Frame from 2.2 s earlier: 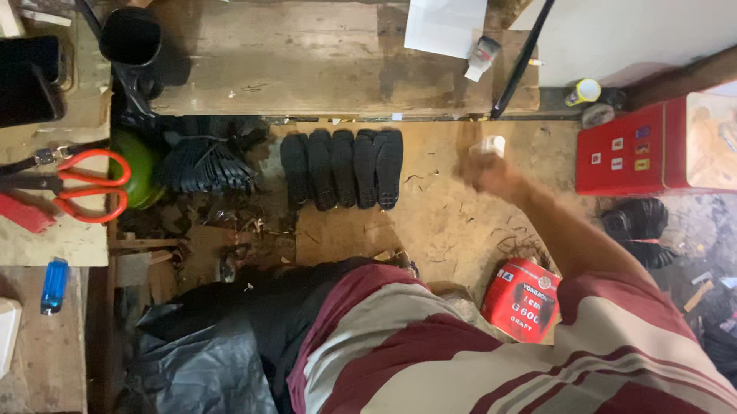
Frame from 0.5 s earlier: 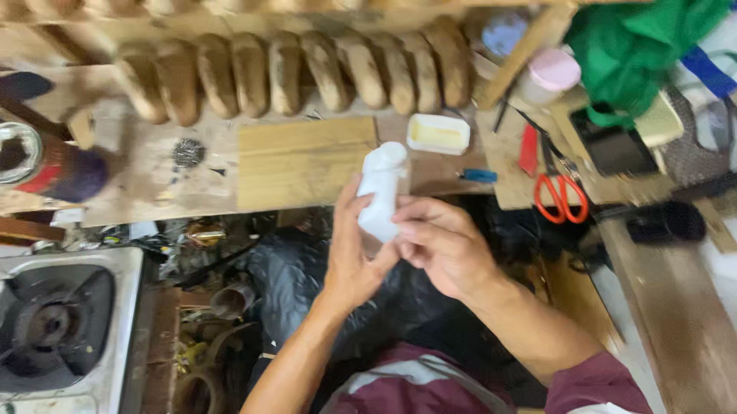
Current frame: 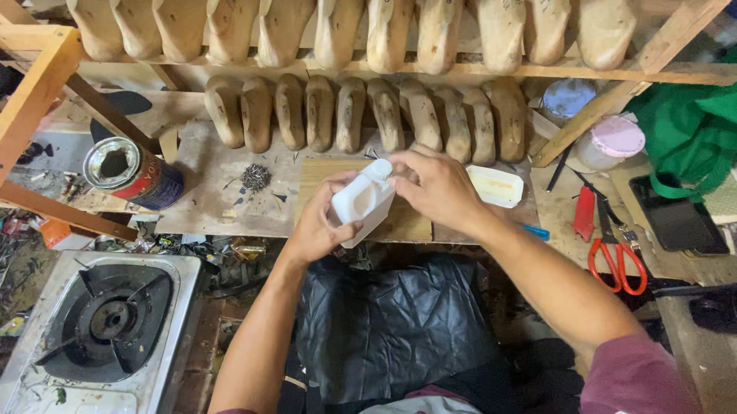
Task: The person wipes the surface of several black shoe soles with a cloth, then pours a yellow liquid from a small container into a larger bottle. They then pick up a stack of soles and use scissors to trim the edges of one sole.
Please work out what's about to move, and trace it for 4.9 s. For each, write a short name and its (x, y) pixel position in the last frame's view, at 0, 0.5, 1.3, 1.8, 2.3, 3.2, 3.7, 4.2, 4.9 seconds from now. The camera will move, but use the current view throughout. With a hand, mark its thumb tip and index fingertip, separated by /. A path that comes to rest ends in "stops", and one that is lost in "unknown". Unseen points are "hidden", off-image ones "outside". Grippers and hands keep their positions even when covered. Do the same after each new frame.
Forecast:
white plastic bottle: (364, 205) (358, 198) (359, 188) (359, 190) (362, 200) (363, 194) (362, 191) stops
white bottle cap: (381, 170) (375, 168) (366, 164) (372, 161) (452, 224) (445, 214) stops
small white plastic tray: (495, 186) (495, 186) (495, 186) (495, 186) (495, 186) (477, 168) (425, 140) (417, 138) (411, 138)
left hand: (364, 224)/(356, 192) (346, 163)/(342, 161) (337, 147)/(339, 157) (336, 148)/(332, 164) (335, 162)/(339, 175) (334, 154)/(336, 170) stops
right hand: (391, 183)/(388, 162) (359, 185)/(376, 167) (364, 177)/(369, 158) (381, 170)/(374, 159) (451, 227)/(455, 212) (482, 193)/(498, 149) (439, 170)/(448, 115) (432, 165)/(436, 110) (430, 161)/(427, 110)

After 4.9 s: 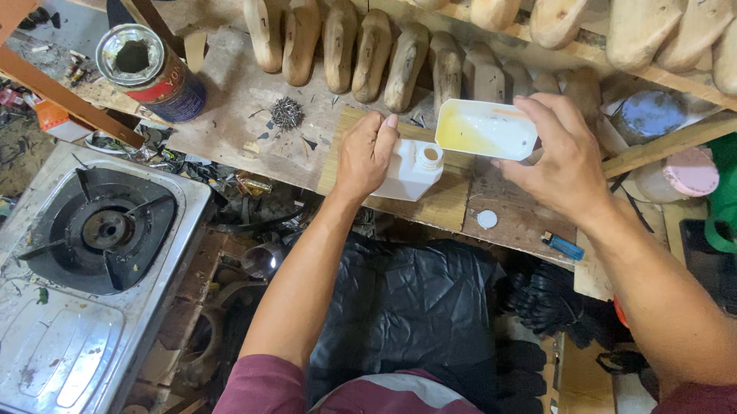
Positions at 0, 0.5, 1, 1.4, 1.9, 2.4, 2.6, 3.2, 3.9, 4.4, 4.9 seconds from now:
small white plastic tray: (486, 129) (486, 128) (484, 127) (484, 128) (484, 126) (484, 126) (484, 125) (482, 126) (475, 125) (465, 137) (459, 151)
right hand: (500, 162)/(520, 102) (507, 159)/(519, 102) (506, 157)/(515, 100) (507, 157)/(515, 101) (508, 157)/(515, 101) (512, 152)/(514, 101) (513, 152)/(514, 101) (514, 154)/(509, 101) (513, 150)/(493, 117) (497, 163)/(470, 149) (495, 184)/(459, 170)

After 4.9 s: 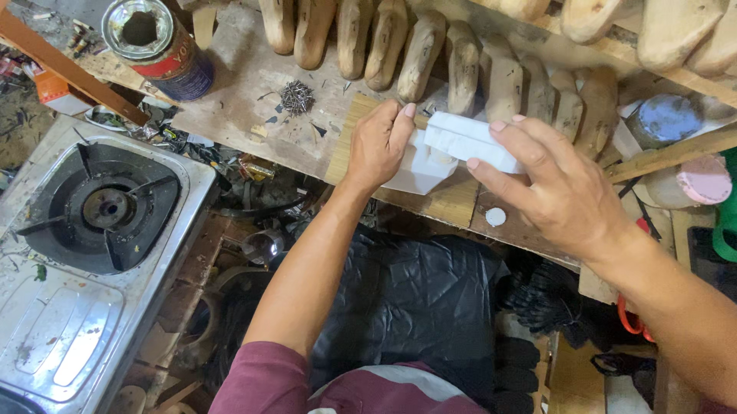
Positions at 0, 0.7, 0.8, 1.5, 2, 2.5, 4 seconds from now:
white bottle cap: (495, 216) (495, 216) (495, 216) (495, 216) (493, 224) (497, 231) (454, 133)
small white plastic tray: (474, 141) (491, 146) (488, 155) (548, 191) (566, 194) stops
right hand: (510, 177)/(473, 161) (520, 181)/(500, 156) (516, 180)/(495, 154) (545, 206)/(567, 176) (492, 229)/(480, 211) (486, 247)/(478, 227) (456, 147)/(449, 131)

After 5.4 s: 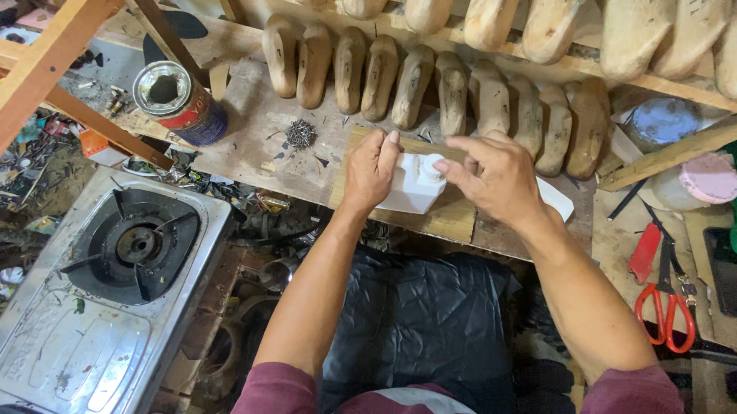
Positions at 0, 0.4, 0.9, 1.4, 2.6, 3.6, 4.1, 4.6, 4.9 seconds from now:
white plastic bottle: (413, 184) (411, 185) (412, 186) (412, 196) (472, 296) outside outside outside hidden
white bottle cap: (434, 164) (435, 166) (434, 167) (435, 169) (497, 274) outside outside outside hidden
left hand: (394, 135)/(391, 151) (394, 135)/(392, 152) (395, 135)/(392, 151) (395, 171)/(388, 178) (463, 318)/(455, 293) (463, 395)/(472, 376) (471, 389)/(479, 370) (476, 408)/(488, 383) (456, 394)/(464, 365)
right hand: (437, 170)/(446, 140) (438, 173)/(440, 143) (432, 180)/(433, 151) (435, 181)/(431, 158) (465, 312)/(472, 279) outside outside outside (519, 375)/(528, 361)

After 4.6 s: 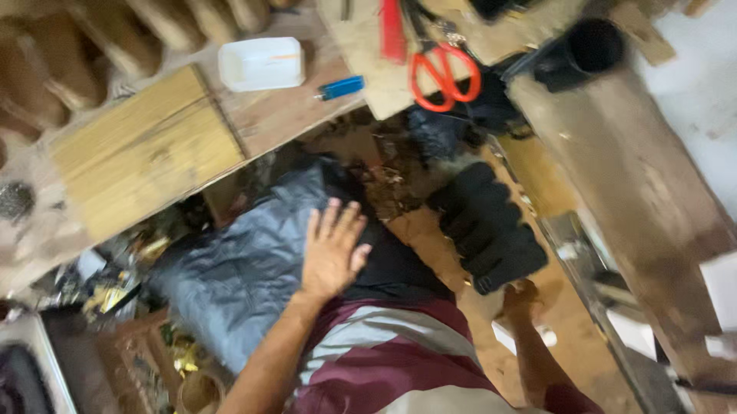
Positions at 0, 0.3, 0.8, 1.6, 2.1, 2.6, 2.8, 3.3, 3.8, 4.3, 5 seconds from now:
small white plastic tray: (261, 63) (261, 63) (261, 63) (261, 63) (261, 63) (261, 63) (261, 63) (261, 63) (250, 60) (573, 178) (654, 197)
left hand: (366, 248)/(363, 221) (326, 256)/(318, 229) (167, 286)/(178, 281) (138, 275)/(114, 273) (158, 259)/(169, 248) (245, 353)/(249, 353) (221, 355)/(201, 360) (221, 314)/(201, 308) (137, 293)/(117, 282) (206, 259)/(185, 248) unknown
right hand: (504, 272)/(522, 268) (385, 192)/(390, 174) (332, 145)/(335, 141) (328, 144)/(330, 118) (270, 145)/(268, 110) (280, 136)/(280, 103) (275, 139)/(275, 105) (271, 125)/(262, 95) (250, 88)/(239, 19) (543, 201)/(605, 174) (629, 211)/(700, 205)

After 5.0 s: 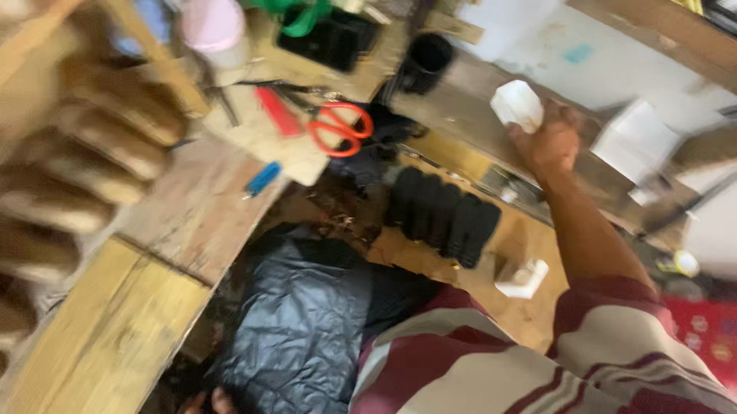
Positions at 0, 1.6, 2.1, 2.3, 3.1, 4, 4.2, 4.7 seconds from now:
orange-handled scissors: (322, 118) hidden hidden (324, 154) (289, 231) (160, 166) stops
tied bundle of black soles: outside outside outside outside (287, 410) outside (186, 341) (206, 315)

